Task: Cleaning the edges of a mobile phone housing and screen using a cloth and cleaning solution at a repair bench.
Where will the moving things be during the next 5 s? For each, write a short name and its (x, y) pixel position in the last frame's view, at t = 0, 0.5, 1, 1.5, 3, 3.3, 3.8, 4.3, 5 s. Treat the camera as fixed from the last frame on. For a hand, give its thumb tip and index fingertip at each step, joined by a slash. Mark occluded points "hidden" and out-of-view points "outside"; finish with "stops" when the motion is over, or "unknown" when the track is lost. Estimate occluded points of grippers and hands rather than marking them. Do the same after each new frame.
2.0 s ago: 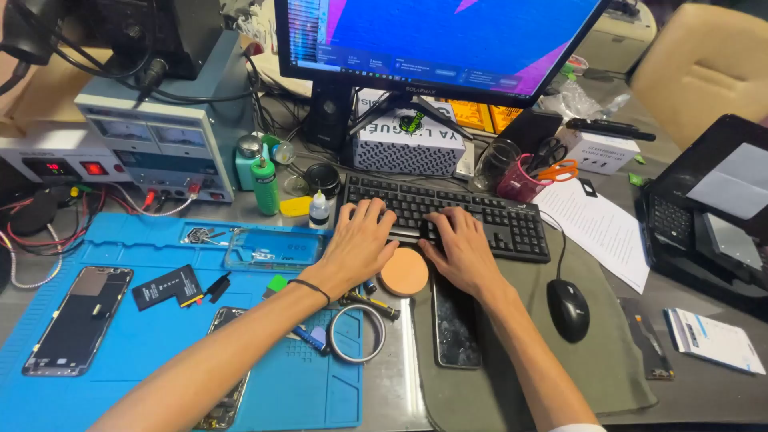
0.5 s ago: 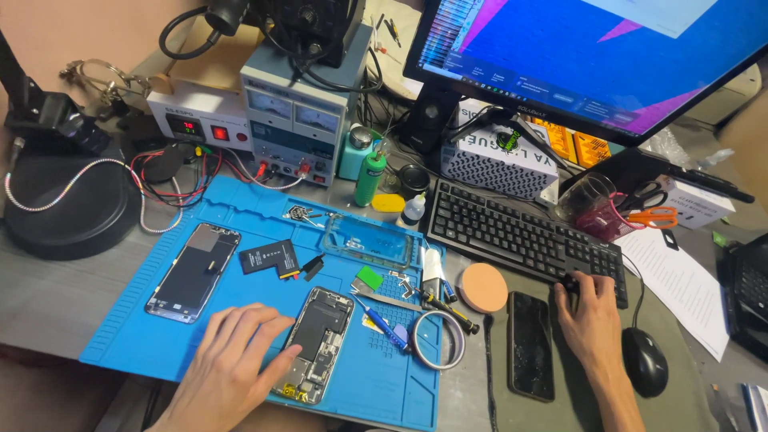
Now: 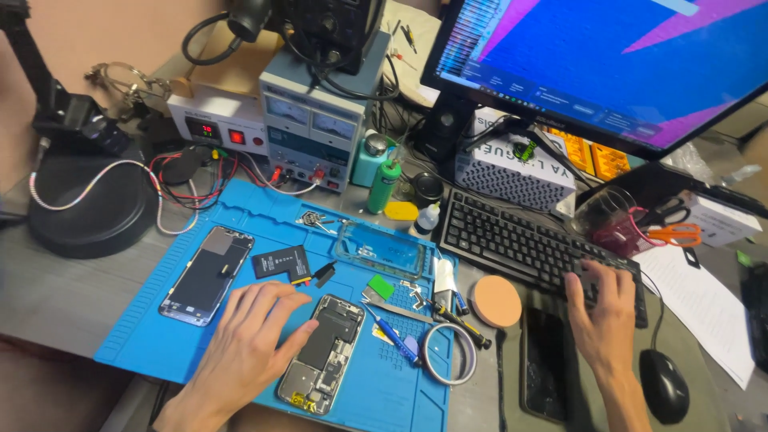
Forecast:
detached phone screen: (208, 275) (208, 275) (208, 275) (208, 275) (209, 270) (210, 267) (252, 260) hidden hidden
left hand: (313, 328)/(309, 302) (311, 317)/(300, 310) (294, 318)/(292, 324) (285, 313)/(278, 324) (227, 298)/(186, 252) (227, 293)/(191, 251) (396, 365)/(397, 363) outside outside
right hand: (572, 279)/(581, 264) (406, 381)/(414, 371) (394, 388)/(386, 384) (388, 379)/(388, 376) (382, 393)/(387, 389) (390, 391)/(394, 386) (444, 405)/(451, 409) outside outside

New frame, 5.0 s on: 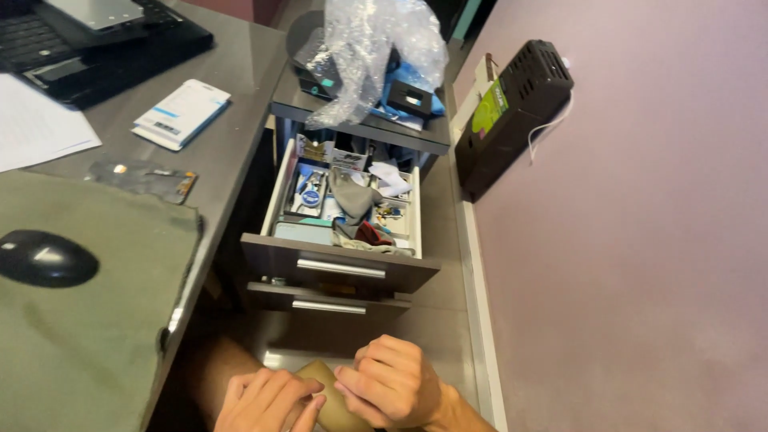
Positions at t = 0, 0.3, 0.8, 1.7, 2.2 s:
left hand: (319, 384)/(318, 391) (387, 356)/(384, 365) (435, 356)/(429, 355) (366, 410)/(359, 407) (359, 396)/(348, 400)
right hand: (340, 377)/(341, 375) (419, 350)/(420, 349) (483, 339)/(481, 336) (430, 371)/(429, 373) (415, 352)/(413, 357)

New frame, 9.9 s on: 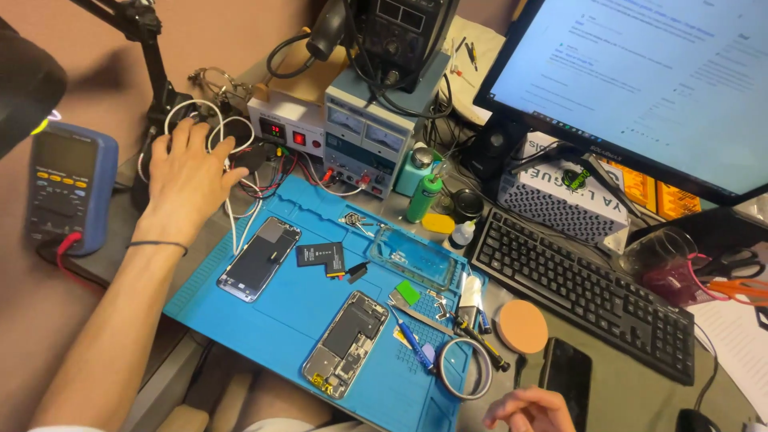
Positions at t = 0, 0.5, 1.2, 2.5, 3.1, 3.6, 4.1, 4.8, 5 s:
white charging cable: (228, 162) (190, 186) stops
left hand: (243, 172)/(229, 142) (166, 194)/(214, 168) (422, 277)/(415, 271) (437, 276)/(410, 280) (429, 260)/(408, 266) (425, 252)/(396, 260) (425, 257)/(395, 266) (429, 270)/(396, 270) (425, 264)/(394, 267)
right hand: (513, 414)/(512, 393) (560, 405)/(561, 389) (522, 308)/(518, 312) (533, 301)/(532, 314) (525, 300)/(524, 315) (516, 298)/(517, 322) (507, 308)/(514, 318) (514, 301)/(516, 313) (507, 306)/(510, 320)

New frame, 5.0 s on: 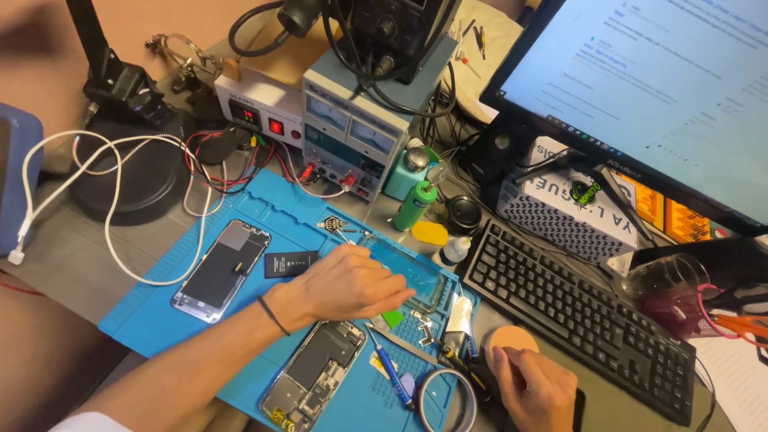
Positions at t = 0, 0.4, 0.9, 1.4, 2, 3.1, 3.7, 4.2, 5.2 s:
left hand: (411, 295)/(376, 296) (406, 293)/(373, 294) (408, 298)/(373, 299) (411, 304)/(374, 301) (405, 305)/(420, 292) outside outside outside unknown
right hand: (500, 349)/(502, 363) (486, 357)/(495, 373) (483, 356)/(491, 370) (480, 355)/(489, 367) (489, 354)/(498, 373) outside outside outside outside

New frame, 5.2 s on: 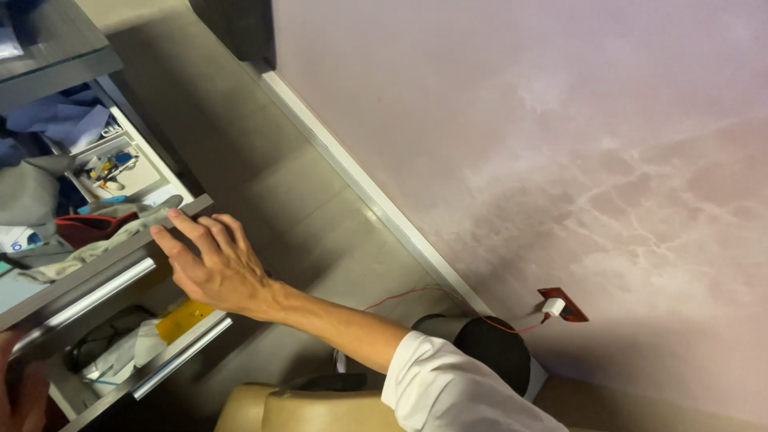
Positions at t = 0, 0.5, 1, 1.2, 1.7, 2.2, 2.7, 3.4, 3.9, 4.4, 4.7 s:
drawer with gloves and tools: (78, 234) (35, 254) (11, 227) (6, 218) (3, 227) stops
drawer with glasses and yellow card: (150, 342) (150, 342) (150, 342) (150, 342) (150, 344) (148, 334) (117, 307) (96, 269) (96, 269) (96, 269) hidden
right hand: (176, 256)/(155, 229) (159, 257)/(119, 219) (128, 231)/(82, 189) (109, 233)/(75, 182) (206, 353)/(187, 338) (202, 330)/(194, 310) (166, 294)/(164, 281) (136, 288)/(144, 296) (10, 407)/(35, 421) outside outside

